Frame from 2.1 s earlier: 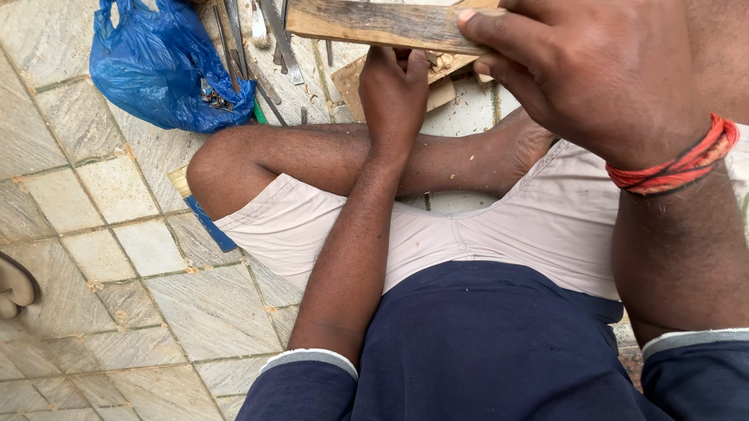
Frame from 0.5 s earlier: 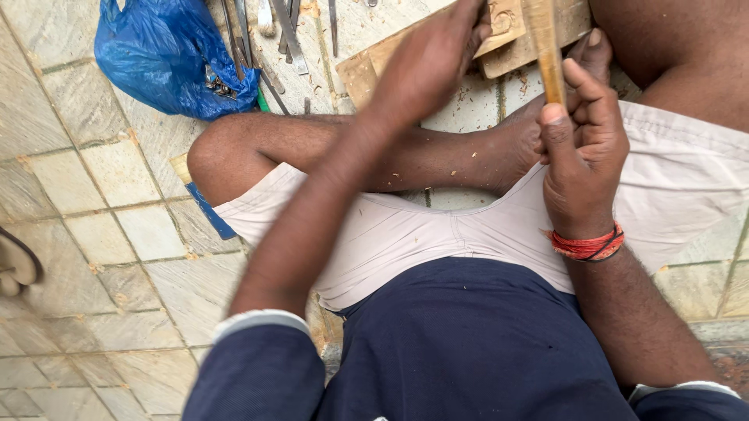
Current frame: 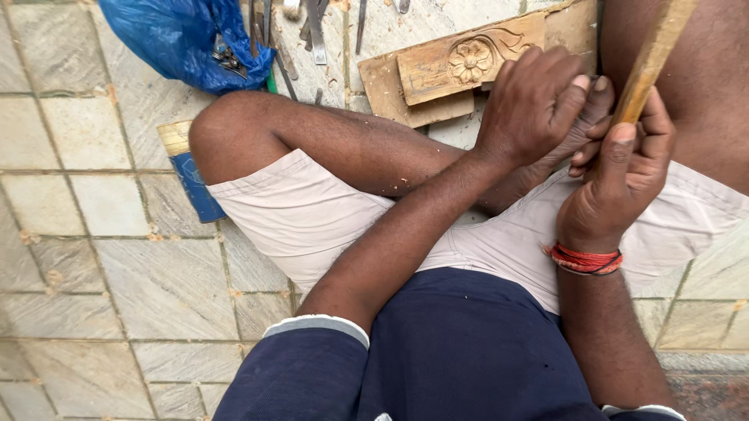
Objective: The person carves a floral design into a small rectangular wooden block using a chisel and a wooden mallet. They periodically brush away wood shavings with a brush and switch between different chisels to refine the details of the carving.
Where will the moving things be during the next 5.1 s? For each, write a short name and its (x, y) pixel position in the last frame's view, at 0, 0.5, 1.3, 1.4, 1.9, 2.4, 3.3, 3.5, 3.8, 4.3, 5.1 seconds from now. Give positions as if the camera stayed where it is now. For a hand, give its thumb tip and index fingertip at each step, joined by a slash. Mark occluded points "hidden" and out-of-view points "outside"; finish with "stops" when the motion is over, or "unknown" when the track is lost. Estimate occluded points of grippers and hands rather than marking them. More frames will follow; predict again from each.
flat wooden mallet: (653, 56) (637, 57) (600, 63) (619, 60) (671, 84) (611, 61) (649, 61) (653, 65) (665, 75) (642, 56) (656, 65)
thin dark metal chisel: hidden (578, 68) (536, 65) (538, 64) (536, 63) (538, 63) stops
left hand: (581, 83)/(582, 71) (568, 69)/(569, 62) (572, 59)/(572, 54) (572, 58)/(571, 54) (567, 57)/(569, 55) (568, 52)/(570, 55) (576, 53)/(577, 52) (577, 51)/(577, 51) (573, 47)/(574, 50) (578, 56)/(574, 58) (579, 49)/(579, 44)
right hand: (631, 124)/(637, 95) (617, 120)/(626, 91) (608, 129)/(635, 97) (605, 130)/(636, 97) (621, 145)/(665, 109) (597, 135)/(627, 98) (613, 134)/(647, 96) (614, 133)/(651, 97) (615, 136)/(652, 97) (617, 123)/(634, 90) (631, 131)/(651, 93)

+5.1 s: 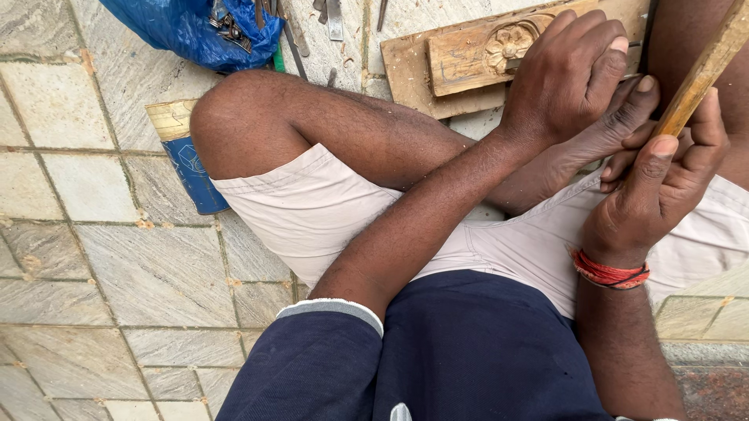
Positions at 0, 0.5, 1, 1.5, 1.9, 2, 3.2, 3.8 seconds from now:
flat wooden mallet: (705, 72) (671, 63) (699, 62) (647, 61) (668, 65) (660, 64) (690, 90) (691, 96)
thin dark metal chisel: (573, 55) (575, 54) (568, 58) (568, 60) (569, 63) (565, 65) (468, 44) (467, 47)
left hand: (619, 48)/(616, 41) (616, 39)/(616, 42) (615, 57)/(614, 47) (613, 52)/(608, 55) (611, 58)/(606, 58) (610, 57)/(604, 59) (496, 45)/(485, 43) (493, 50)/(481, 48)
right hand: (668, 142)/(691, 102) (634, 137)/(659, 104) (664, 134)/(689, 97) (631, 143)/(661, 105) (649, 142)/(684, 106) (634, 140)/(667, 106) (670, 145)/(694, 108) (666, 152)/(713, 85)

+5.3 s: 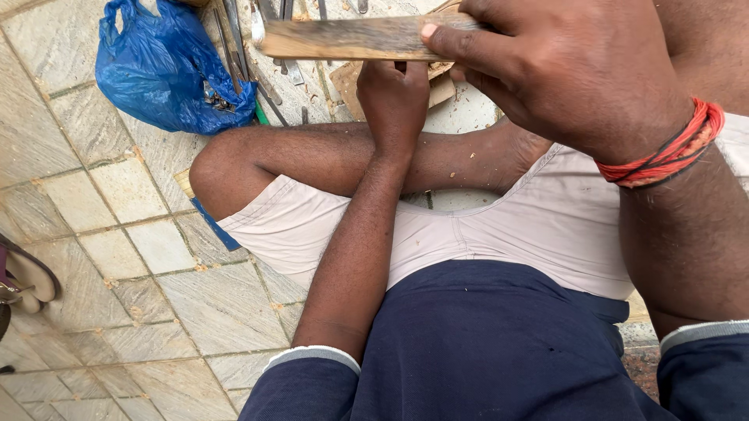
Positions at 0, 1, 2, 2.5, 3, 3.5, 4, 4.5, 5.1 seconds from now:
flat wooden mallet: (398, 39) (392, 27) (572, 21) (572, 23) (536, 21) (534, 21) (493, 26) (603, 7) (604, 9)
thin dark metal chisel: hidden hidden (387, 22) (423, 28) (430, 24) (432, 24) (430, 30) (395, 27) (414, 28)
left hand: (413, 53)/(404, 51) (410, 55)/(404, 60) (414, 45)/(407, 22) (431, 43)/(421, 15) (436, 45)/(424, 4) (435, 46)/(427, 12) (432, 51)/(427, 22) (404, 39)/(400, 17) (422, 39)/(410, 17)
right hand: (457, 62)/(446, 32) (491, 69)/(477, 33) (589, 57)/(599, 15) (586, 50)/(594, 14) (561, 51)/(568, 15) (548, 52)/(550, 21) (542, 59)/(541, 26) (621, 9)/(609, 24) (588, 33)/(598, 8)

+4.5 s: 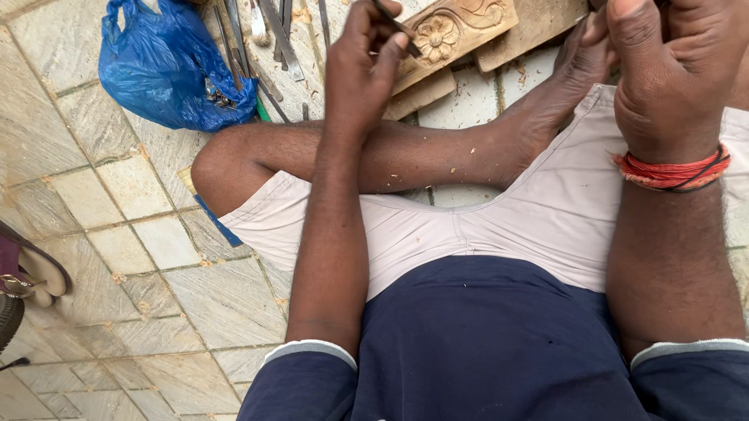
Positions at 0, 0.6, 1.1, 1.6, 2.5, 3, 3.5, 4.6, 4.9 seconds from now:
flat wooden mallet: (599, 5) (600, 6) (583, 12) (609, 22) (525, 18) (477, 16) hidden (414, 29) (409, 30)
thin dark metal chisel: (396, 26) (415, 26) (417, 27) (431, 33) (416, 29) (406, 28) (404, 30) hidden hidden
left hand: (405, 38)/(401, 15) (423, 38)/(411, 15) (424, 34)/(411, 11) (431, 31)/(419, 37) (422, 35)/(413, 23) (420, 40)/(407, 30) (417, 42)/(403, 34) (420, 57)/(403, 60) (419, 60)/(401, 61)
right hand: (617, 6)/(606, 22) (583, 29)/(595, 5) (574, 43)/(581, 29) (565, 29)/(569, 30) (557, 19)/(564, 33) (498, 36)/(509, 31) (496, 35)/(502, 14) (476, 41)/(470, 18) (478, 52)/(470, 30)

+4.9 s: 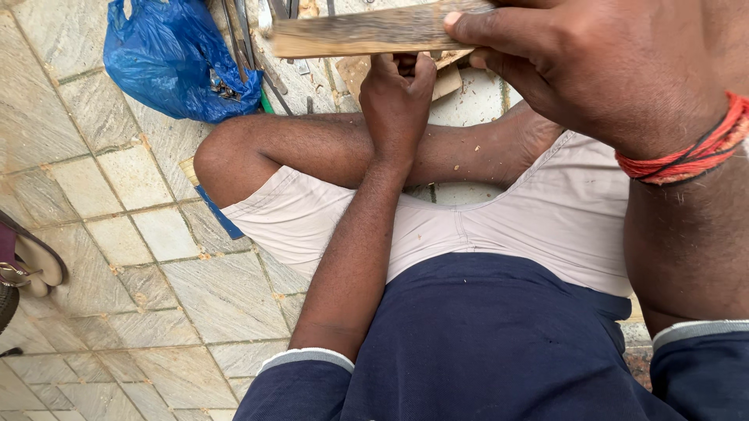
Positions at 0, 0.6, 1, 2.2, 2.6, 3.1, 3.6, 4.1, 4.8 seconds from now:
flat wooden mallet: (410, 30) (614, 6) (624, 6) (561, 35) (532, 42) (533, 43) (540, 39) (581, 36) (523, 49)
thin dark metal chisel: hidden (438, 22) (443, 27) hidden (490, 24) (499, 43) hidden hidden (395, 53)
left hand: (421, 59)/(403, 60) (434, 23)/(430, 6) (434, 15)/(442, 7) unknown
right hand: (482, 53)/(473, 30) (616, 33)/(613, 14) (624, 31)/(619, 26) (547, 83)/(581, 14) (524, 106)/(566, 39) (513, 123)/(568, 61) (514, 131)/(571, 71) (542, 114)/(599, 65) (512, 112)/(547, 39)

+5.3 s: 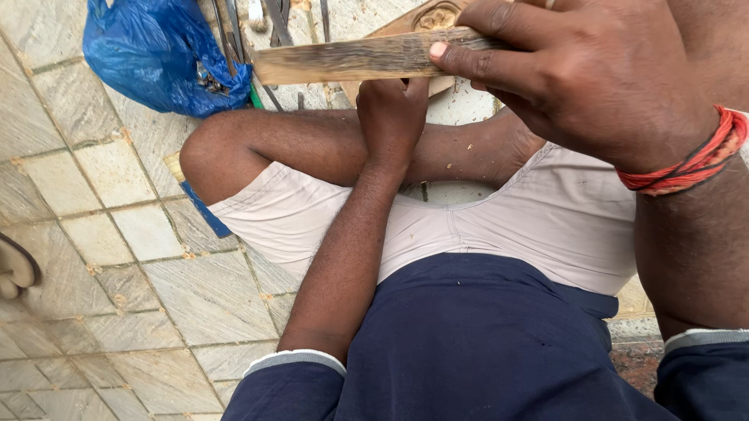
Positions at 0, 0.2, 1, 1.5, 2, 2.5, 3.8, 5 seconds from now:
flat wooden mallet: (392, 57) (404, 63) (440, 16) (446, 17) (402, 42) (405, 34) hidden (448, 233)
thin dark metal chisel: (395, 55) (393, 56) (388, 60) (395, 57) hidden hidden (394, 66) (421, 89)
left hand: (424, 68)/(408, 81) (426, 69)/(409, 71) (411, 50)/(401, 46) (412, 54)/(401, 50) (418, 59)/(407, 79) (416, 55)/(403, 69) (411, 58)/(406, 52) (420, 104)/(417, 120)
right hand: (472, 76)/(443, 52) (477, 75)/(452, 51) (521, 55)/(518, 14) (531, 58)/(521, 17) (476, 65)/(461, 38) (472, 56)/(461, 29) (640, 2)/(614, 15) (523, 183)/(527, 164)

